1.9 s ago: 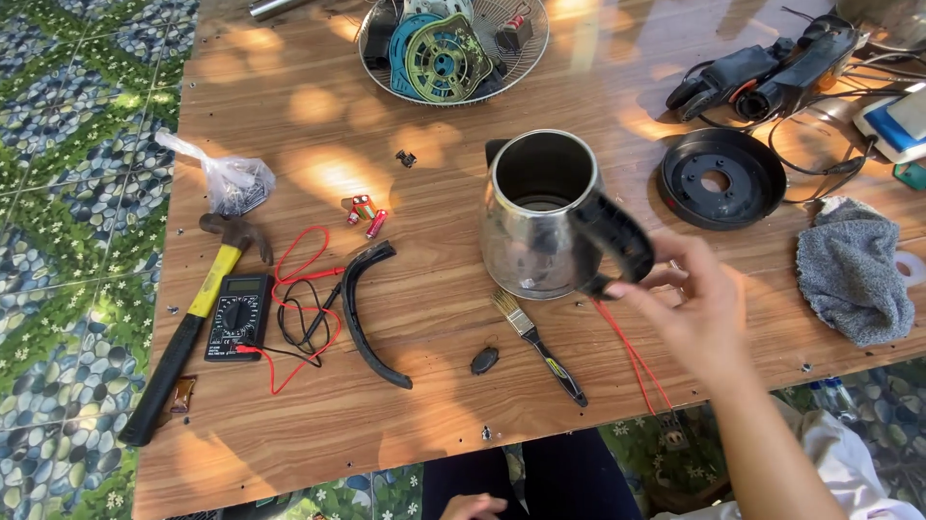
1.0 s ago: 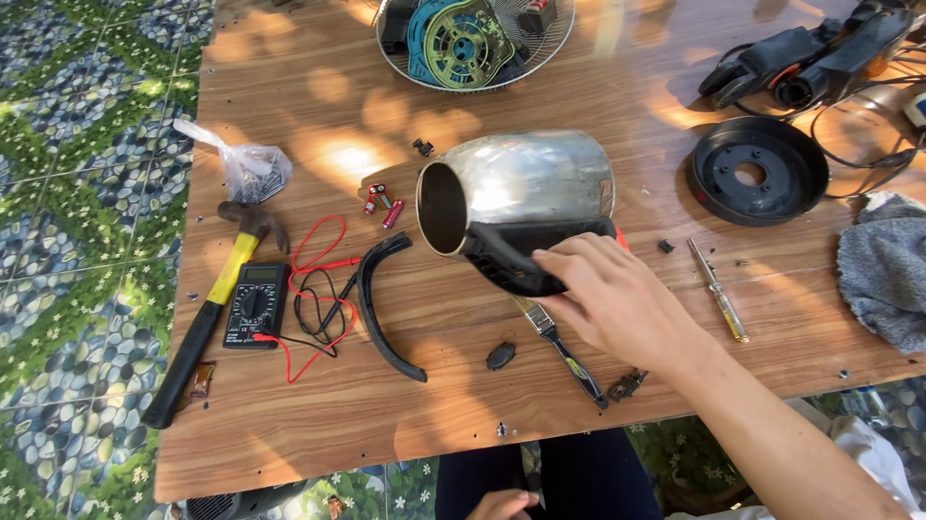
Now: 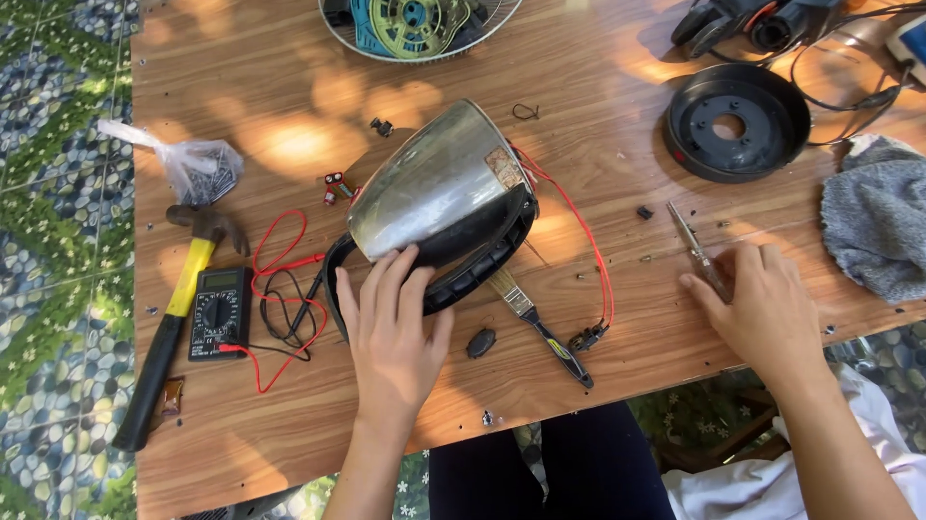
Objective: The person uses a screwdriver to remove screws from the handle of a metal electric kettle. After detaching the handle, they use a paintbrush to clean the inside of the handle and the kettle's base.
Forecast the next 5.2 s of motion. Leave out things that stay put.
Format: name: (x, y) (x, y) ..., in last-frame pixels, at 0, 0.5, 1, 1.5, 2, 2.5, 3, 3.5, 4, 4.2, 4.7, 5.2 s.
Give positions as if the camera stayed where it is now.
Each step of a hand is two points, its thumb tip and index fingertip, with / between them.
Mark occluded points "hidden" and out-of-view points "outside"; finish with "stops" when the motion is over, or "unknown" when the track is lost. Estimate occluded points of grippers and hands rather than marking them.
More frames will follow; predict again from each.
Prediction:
steel electric kettle with black handle: (441, 195) (433, 191) (426, 188) (423, 189) (418, 192) (418, 190) (422, 194) (419, 195) (420, 198) (424, 196) stops
clear-handled tester screwdriver: (700, 256) (592, 268) (590, 248) (583, 231) (565, 228) (548, 224) (570, 233) (558, 229) (547, 235) (553, 223) (559, 224) (561, 222)
left hand: (440, 304)/(432, 279) (500, 262)/(456, 261) (487, 265)/(448, 283) (490, 263)/(444, 283) (483, 272)/(443, 279) (475, 288)/(442, 273) (477, 288)/(444, 276) (471, 284)/(441, 272) (474, 288)/(446, 275) stops
right hand: (691, 282)/(726, 274) (618, 289)/(626, 273) (614, 264)/(618, 252) (611, 248)/(615, 238) (592, 246)/(600, 233) (563, 242)/(576, 224) (564, 236)/(594, 254) (578, 234)/(594, 251) (578, 240)/(586, 258) (551, 222)/(602, 257) (611, 227)/(602, 244) (565, 229)/(596, 233)

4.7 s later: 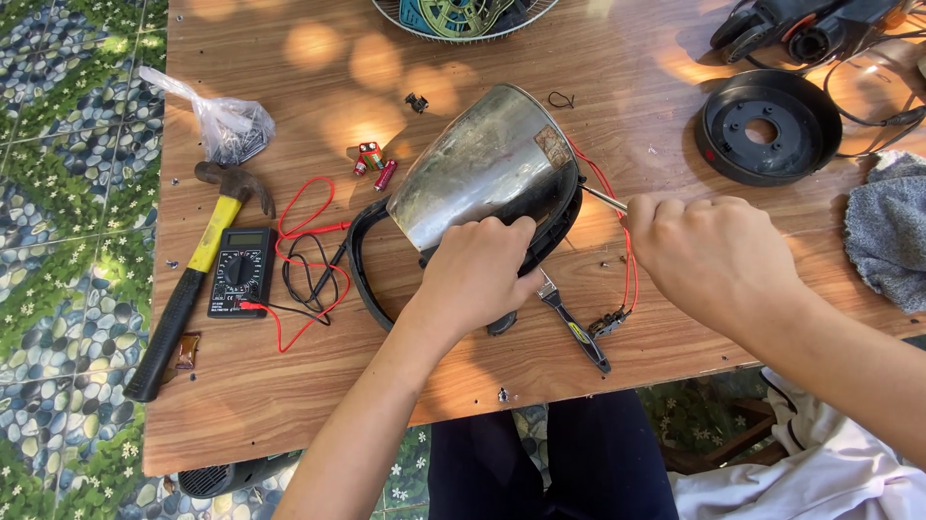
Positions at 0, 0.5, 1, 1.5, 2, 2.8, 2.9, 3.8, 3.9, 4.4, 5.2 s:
steel electric kettle with black handle: (486, 178) (490, 177) (489, 176) (495, 178) (509, 174) (507, 179) stops
clear-handled tester screwdriver: (637, 215) (640, 212) (637, 218) (642, 221) (648, 220) (650, 225) (640, 222) (666, 219) (667, 219) (652, 210) (647, 210)
left hand: (533, 274)/(506, 261) (537, 276)/(510, 259) (538, 277)/(513, 259) (544, 270)/(519, 268) (554, 267)/(525, 265) (552, 270)/(528, 265) (552, 270)/(528, 265) (552, 269)/(528, 257) (553, 270)/(530, 259) stops
right hand: (682, 224)/(671, 240) (635, 222)/(664, 228) (618, 213)/(664, 257) (655, 233)/(656, 235) (635, 223)/(636, 251) (630, 219)/(637, 245) (641, 232)/(644, 241) (620, 206)/(641, 238) (618, 207)/(637, 236) (637, 215)/(642, 221) (652, 214)/(651, 211)

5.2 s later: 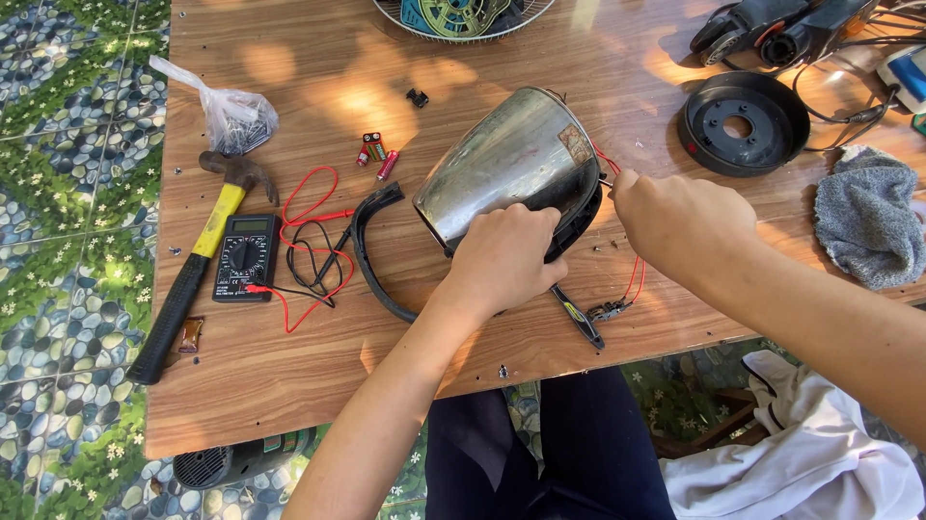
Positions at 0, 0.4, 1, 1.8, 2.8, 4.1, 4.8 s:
clear-handled tester screwdriver: (644, 204) (646, 202) (641, 206) (655, 201) (670, 185) (662, 189) (683, 185)
right hand: (649, 207)/(648, 205) (624, 202)/(631, 218) (601, 190)/(622, 199) (629, 190)/(633, 209) (651, 190)/(648, 178) (635, 188)/(647, 206) (680, 190)/(665, 186)

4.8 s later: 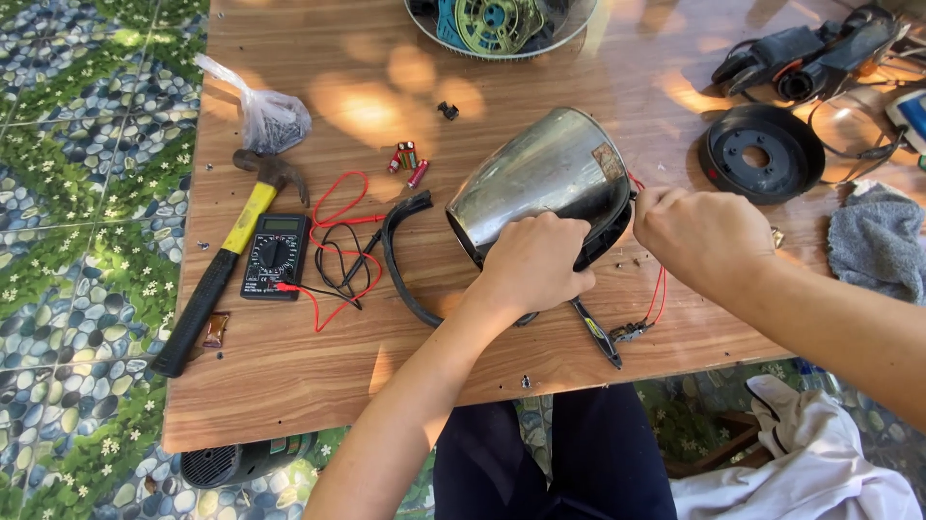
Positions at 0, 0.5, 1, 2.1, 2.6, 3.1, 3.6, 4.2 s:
clear-handled tester screwdriver: (697, 215) (709, 221) (682, 216) (686, 197) (684, 206) (688, 204) (710, 223) (686, 213)
right hand: (694, 220)/(679, 215) (653, 211)/(655, 242) (664, 223)/(677, 236) (687, 205)/(683, 210) (658, 191)/(674, 242) (650, 207)/(688, 225) (654, 206)/(684, 248) (698, 221)/(686, 227)

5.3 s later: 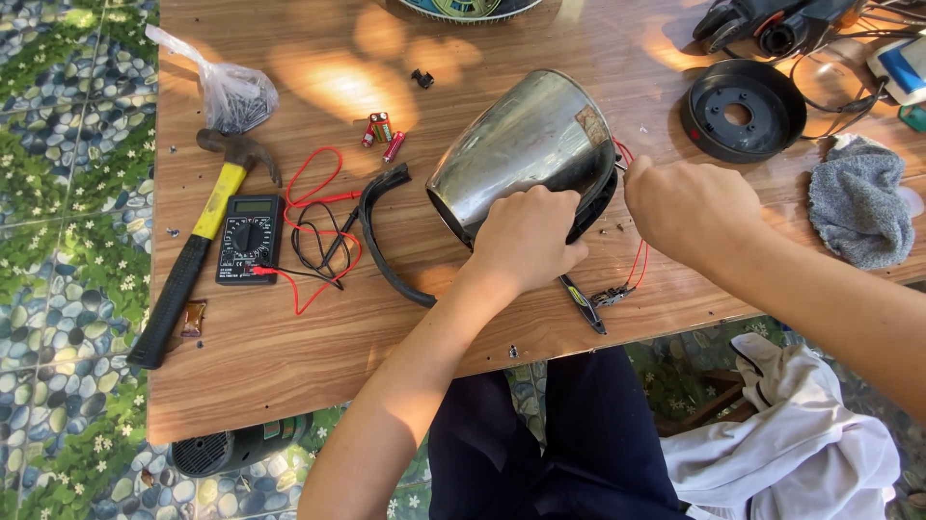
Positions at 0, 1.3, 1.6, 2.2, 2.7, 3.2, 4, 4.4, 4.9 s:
clear-handled tester screwdriver: (666, 188) (670, 194) (689, 181) (674, 182) (673, 184) (678, 181) (664, 186) (663, 175) (662, 168)
right hand: (662, 193)/(662, 200) (649, 198)/(675, 213) (678, 181)/(697, 213) (656, 179)/(702, 214) (654, 183)/(706, 214) (658, 179)/(711, 209) (656, 187)/(663, 207) (637, 170)/(652, 201) (669, 178)/(668, 174)

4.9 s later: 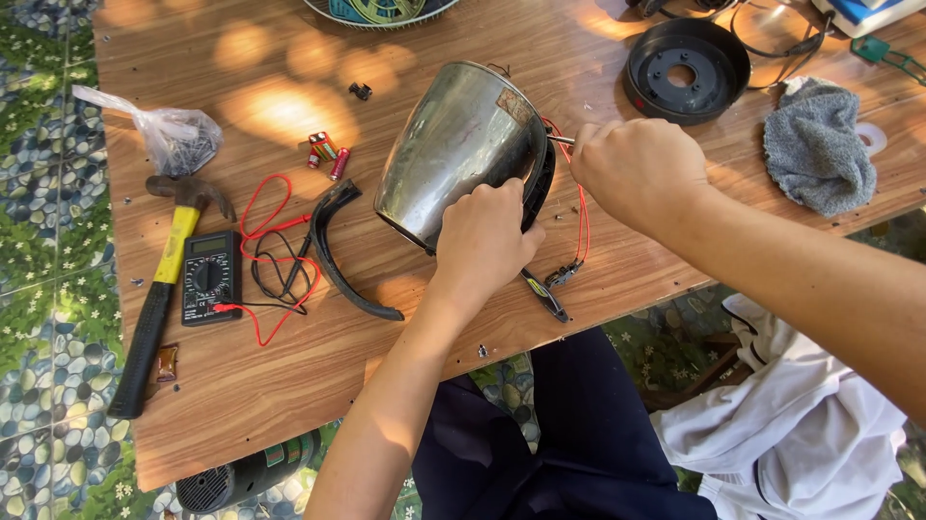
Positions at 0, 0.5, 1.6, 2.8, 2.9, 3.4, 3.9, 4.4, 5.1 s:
steel electric kettle with black handle: (463, 157) (471, 144) (475, 155) (462, 155) (460, 156) (472, 153) (505, 143) (520, 131) (525, 123)
clear-handled tester screwdriver: (605, 146) (629, 133) hidden (612, 127) (598, 138) (614, 153) (648, 232) (581, 228) (553, 154)
left hand: (534, 221)/(511, 216) (540, 216)/(509, 219) (542, 221)/(518, 222) (535, 217)/(516, 218) (534, 221)/(516, 220) (540, 225)/(519, 222) (537, 239)/(515, 218) (505, 207)/(505, 209) (530, 191)/(515, 191)
right hand: (612, 155)/(612, 151) (584, 136)/(612, 178) (598, 154)/(600, 153) (596, 148)/(600, 149) (584, 150)/(598, 161) (589, 155)/(591, 167) (647, 193)/(631, 208) (604, 183)/(596, 174) (563, 143)/(550, 124)

